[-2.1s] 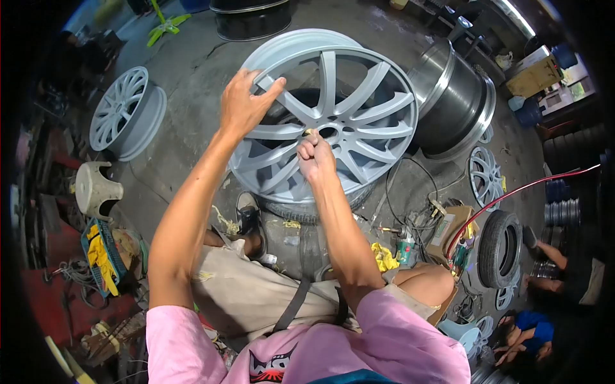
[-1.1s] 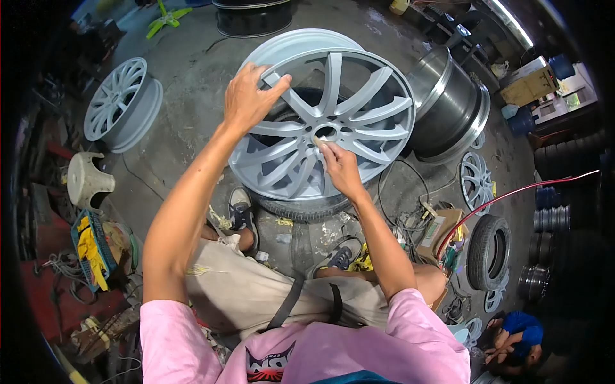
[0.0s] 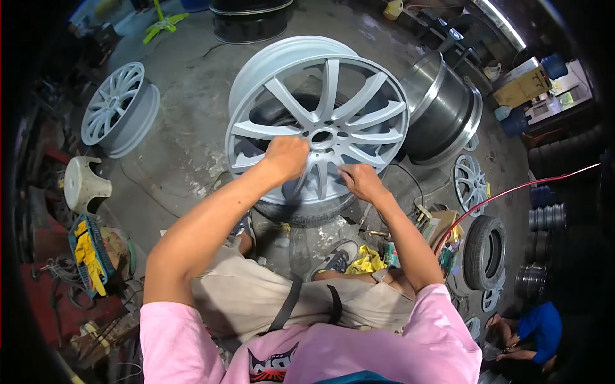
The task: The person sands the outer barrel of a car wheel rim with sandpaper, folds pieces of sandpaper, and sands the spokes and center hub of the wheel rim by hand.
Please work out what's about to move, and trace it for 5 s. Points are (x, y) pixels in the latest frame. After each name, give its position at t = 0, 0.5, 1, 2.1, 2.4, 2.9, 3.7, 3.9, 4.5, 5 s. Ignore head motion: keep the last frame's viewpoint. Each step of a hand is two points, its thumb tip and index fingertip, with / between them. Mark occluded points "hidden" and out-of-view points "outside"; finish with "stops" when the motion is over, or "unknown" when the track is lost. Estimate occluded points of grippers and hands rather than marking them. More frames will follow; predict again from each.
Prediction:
small folded piece of sandpaper: (340, 170) (329, 153) (331, 158) (330, 155) (330, 155) (330, 152) (325, 125) stops
left hand: (300, 162)/(298, 147) (296, 162)/(295, 151) (306, 148)/(300, 141) (287, 83)/(266, 78) stops
right hand: (338, 174)/(338, 173) (338, 169)/(332, 155) (336, 170)/(333, 164) (339, 161)/(333, 155) (333, 167)/(330, 158) (328, 164)/(331, 154) (324, 126)/(324, 131) (334, 121)/(327, 125) (334, 121)/(329, 124) (332, 133)/(332, 134)

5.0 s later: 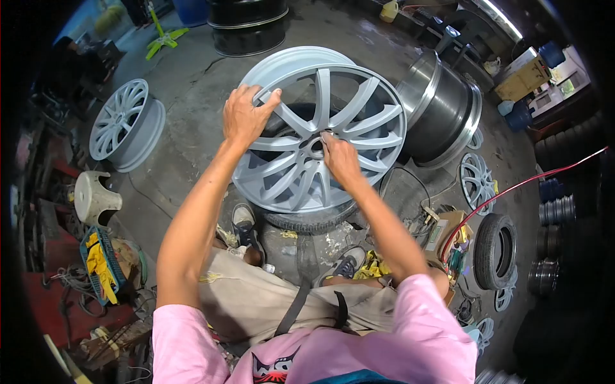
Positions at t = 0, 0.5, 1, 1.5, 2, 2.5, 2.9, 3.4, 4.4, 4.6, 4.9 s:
small folded piece of sandpaper: (324, 134) (325, 134) (342, 144) (354, 158) (339, 143) (339, 147) (341, 148) (344, 144) (353, 154) (341, 147) (340, 144)
right hand: (329, 140)/(330, 141) (329, 140)/(324, 143) (352, 161)/(344, 147) (351, 160)/(347, 160) (342, 144)/(339, 146) (338, 156)/(337, 146) (347, 158)/(343, 142) (344, 146)/(335, 149) (348, 161)/(346, 157) (345, 158)/(344, 146) (338, 149)/(341, 145)

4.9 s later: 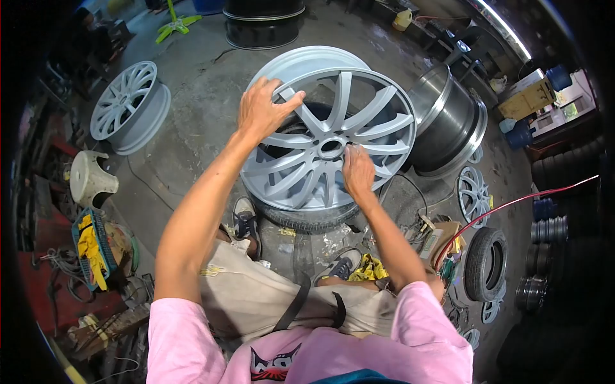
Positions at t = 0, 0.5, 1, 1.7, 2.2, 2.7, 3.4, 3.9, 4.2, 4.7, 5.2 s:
light grey multi-spoke wheel rim: (330, 137) (342, 141) (334, 138) (338, 138) (337, 137) (325, 124) (319, 105) (316, 102) (316, 102) (324, 113) (332, 136)
small folded piece of sandpaper: (350, 147) (343, 219) (322, 226) (369, 149) (369, 150) (345, 190) (342, 164) (342, 156) (342, 155) (352, 177) (372, 146)
left hand: (301, 97)/(280, 86) (297, 119)/(287, 116) (285, 204)/(277, 164) (334, 187)/(327, 180) (304, 140)/(294, 135) (296, 103)/(279, 108) (287, 77)/(276, 80) (286, 72)/(274, 74) (286, 72)/(274, 74) (304, 108)/(276, 98) (308, 149)/(279, 140)
right hand: (347, 151)/(350, 148) (346, 218)/(343, 216) (325, 223)/(323, 223) (365, 154)/(368, 145) (364, 156)/(365, 151) (343, 196)/(345, 188) (340, 168)/(343, 160) (339, 162)/(342, 154) (340, 162)/(342, 153) (357, 176)/(354, 172) (372, 151)/(371, 144)

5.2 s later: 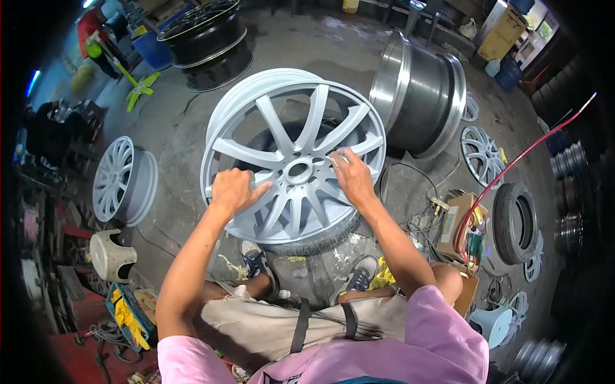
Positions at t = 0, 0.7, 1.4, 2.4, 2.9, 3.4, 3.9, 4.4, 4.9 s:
small folded piece of sandpaper: (338, 156) (368, 137) (375, 142) (341, 153) (334, 158) (340, 130) (329, 144) (327, 148) (320, 157)
right hand: (340, 162)/(337, 154) (365, 147)/(364, 140) (364, 156)/(363, 148) (346, 145)/(340, 139) (338, 159)/(333, 159) (346, 145)/(338, 129) (339, 149)/(332, 137) (334, 157)/(325, 143) (324, 159)/(319, 151)

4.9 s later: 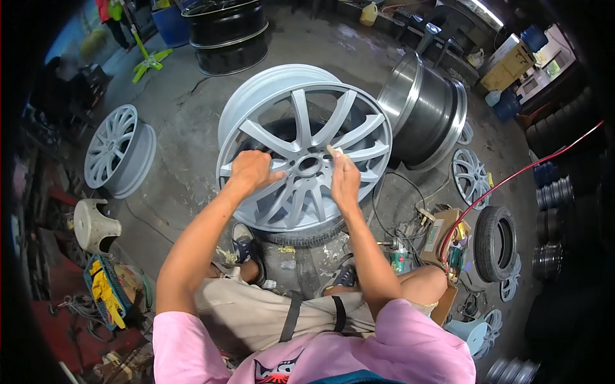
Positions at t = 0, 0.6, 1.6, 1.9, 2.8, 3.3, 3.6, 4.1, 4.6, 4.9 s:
small folded piece of sandpaper: (334, 151) (340, 141) (334, 149) (356, 107) (317, 134) (320, 146) (316, 105) (321, 130) (317, 141) (329, 125)
left hand: (285, 174)/(260, 170) (284, 176)/(258, 172) (283, 177)/(258, 170) (283, 176)/(257, 170) (282, 177)/(258, 170) (284, 175)/(259, 171) (284, 176)/(258, 173) (284, 177)/(258, 171) (293, 168)/(283, 158) (276, 153)/(272, 142)
right hand: (339, 152)/(333, 146) (344, 145)/(333, 144) (330, 149)/(334, 138) (347, 116)/(351, 105) (319, 141)/(318, 142) (318, 153)/(315, 143) (310, 122)/(312, 107) (317, 132)/(312, 123) (329, 156)/(321, 134) (347, 132)/(333, 111)

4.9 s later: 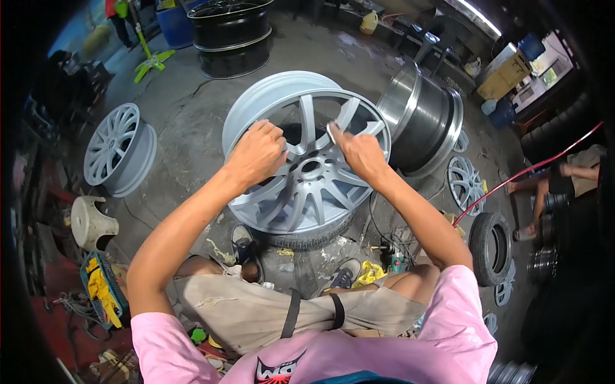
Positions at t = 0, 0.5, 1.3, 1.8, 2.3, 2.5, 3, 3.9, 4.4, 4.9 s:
small folded piece of sandpaper: (332, 131) (337, 118) (309, 159) (305, 150) (306, 150) (263, 127) (269, 126) (295, 116) (299, 143) (319, 180)
left hand: (283, 156)/(279, 145) (295, 189)/(285, 181) (276, 169)/(272, 158) (250, 144)/(241, 126) (242, 147)/(238, 142) (241, 148)/(237, 144) (239, 150)/(235, 145) (276, 159)/(274, 133) (282, 176)/(283, 164) (262, 185)/(256, 163)
right hand: (349, 138)/(336, 117) (350, 136)/(337, 117) (309, 165)/(306, 157) (311, 163)/(307, 158) (302, 160)/(300, 152) (273, 137)/(270, 128) (273, 134)/(268, 127) (312, 133)/(299, 111) (317, 148)/(301, 128) (328, 193)/(320, 175)

